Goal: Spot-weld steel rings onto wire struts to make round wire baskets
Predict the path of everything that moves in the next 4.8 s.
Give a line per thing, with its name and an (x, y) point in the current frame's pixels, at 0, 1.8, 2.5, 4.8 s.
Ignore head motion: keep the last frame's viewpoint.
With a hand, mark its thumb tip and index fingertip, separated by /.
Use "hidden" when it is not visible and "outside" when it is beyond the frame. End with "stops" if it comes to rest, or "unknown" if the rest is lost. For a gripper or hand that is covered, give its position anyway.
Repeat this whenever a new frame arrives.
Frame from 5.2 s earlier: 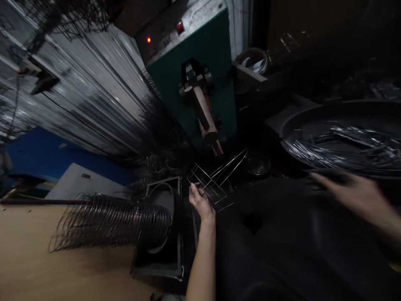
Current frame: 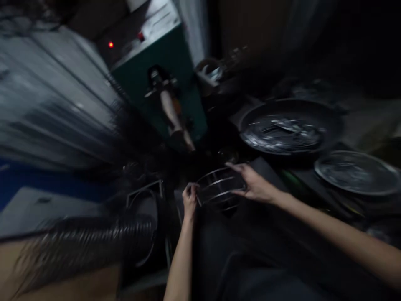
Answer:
round wire basket: (219, 189) (233, 184) (231, 191) (196, 165)
curved steel wire: hidden hidden (217, 152) (193, 146)
left hand: (195, 183)/(199, 188) (199, 171)/(198, 170) (213, 146)/(216, 143) (192, 162)/(180, 150)

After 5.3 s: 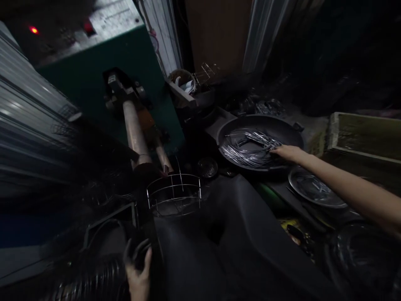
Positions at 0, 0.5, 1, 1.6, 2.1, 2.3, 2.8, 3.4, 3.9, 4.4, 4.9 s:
round wire basket: (174, 196) (174, 196) (174, 196) (180, 198) (176, 193) (174, 194) (173, 192) (201, 213) (227, 265) (225, 264) (228, 258)
curved steel wire: hidden hidden (223, 161) (189, 138) (170, 173) (167, 173) (173, 173) (180, 174) (221, 188) (192, 200) (184, 204)
left hand: (151, 247)/(133, 237) (242, 212)/(246, 198) (223, 197)/(231, 201) (167, 208)/(149, 182) (164, 198)/(140, 186) (163, 198)/(138, 185) (158, 198)/(134, 183) (192, 224)/(187, 205) (189, 215)/(165, 188) (181, 266)/(181, 237) (183, 217)/(194, 209)
right hand: (280, 156)/(272, 155) (274, 131)/(267, 144) (243, 166)/(230, 164) (192, 157)/(190, 155) (158, 164)/(165, 163) (153, 165)/(164, 164) (156, 166)/(162, 166) (172, 165)/(182, 168) (241, 231)/(236, 217) (207, 197)/(199, 191) (180, 196)/(179, 196)

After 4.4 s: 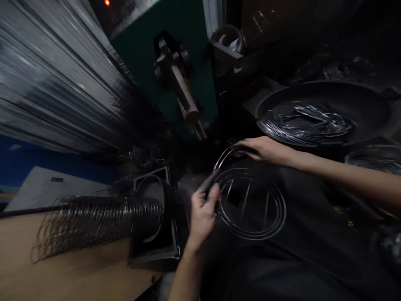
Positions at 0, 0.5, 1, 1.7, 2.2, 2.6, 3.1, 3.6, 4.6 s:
round wire basket: (249, 203) (250, 206) (238, 198) (235, 198) (239, 196) (226, 174) (212, 154) (207, 149) (210, 152)
curved steel wire: (227, 152) (215, 162) (210, 158) (221, 156) (221, 160) (215, 131) (210, 120) hidden hidden
left hand: (218, 185)/(216, 174) (218, 161)/(227, 160) (219, 163)/(226, 164) (216, 156)/(219, 160) (235, 214)/(234, 201) (220, 178)/(211, 162) (207, 158)/(194, 148) (203, 154)/(190, 143) (200, 153)/(186, 141)
right hand: (240, 154)/(232, 151) (210, 159)/(208, 159) unknown

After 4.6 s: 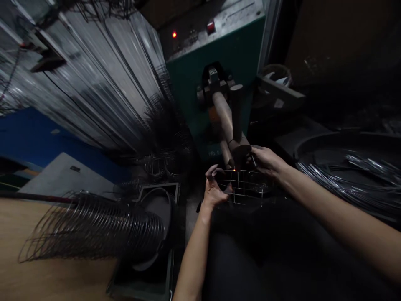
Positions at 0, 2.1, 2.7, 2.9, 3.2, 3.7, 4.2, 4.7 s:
round wire basket: (241, 186) (286, 215) outside outside outside (292, 300) (278, 279) (280, 282)
curved steel wire: hidden (282, 185) (267, 214) (261, 212) (256, 206) (238, 171) (235, 168) (237, 167)
left hand: (230, 184)/(217, 167) (268, 202)/(270, 209) (252, 221)/(254, 213) (246, 221)/(251, 210) (246, 212)/(248, 203) (231, 180)/(231, 177) (227, 174)/(228, 174) (227, 173)/(227, 177)
right hand: (240, 144)/(247, 149) (318, 221)/(296, 210) (295, 226)/(281, 216) (288, 221)/(265, 205) (286, 214)/(260, 198) (260, 180)/(246, 171) (255, 175)/(242, 166) (252, 173)/(243, 168)

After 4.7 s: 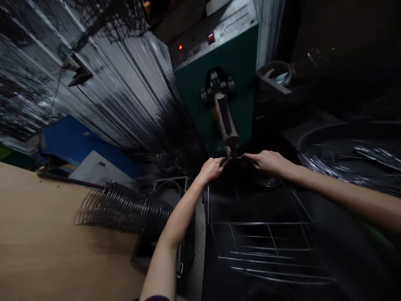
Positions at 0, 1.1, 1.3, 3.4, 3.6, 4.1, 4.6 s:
round wire basket: (266, 244) (269, 241) (266, 240) (230, 186) (228, 182) (222, 178) (219, 180)
curved steel wire: (236, 157) (239, 156) (238, 157) (254, 170) (253, 166) (246, 160) (243, 161)
left hand: (227, 162)/(227, 166) (225, 163)/(226, 166) (222, 164)/(224, 166) (211, 184)/(216, 182) (208, 182)/(214, 181) unknown
right hand: (248, 162)/(242, 159) (251, 157)/(253, 161) (247, 157)/(249, 161) (319, 190)/(319, 190) (258, 170)/(262, 174) (241, 164)/(246, 166) (238, 165)/(242, 165)

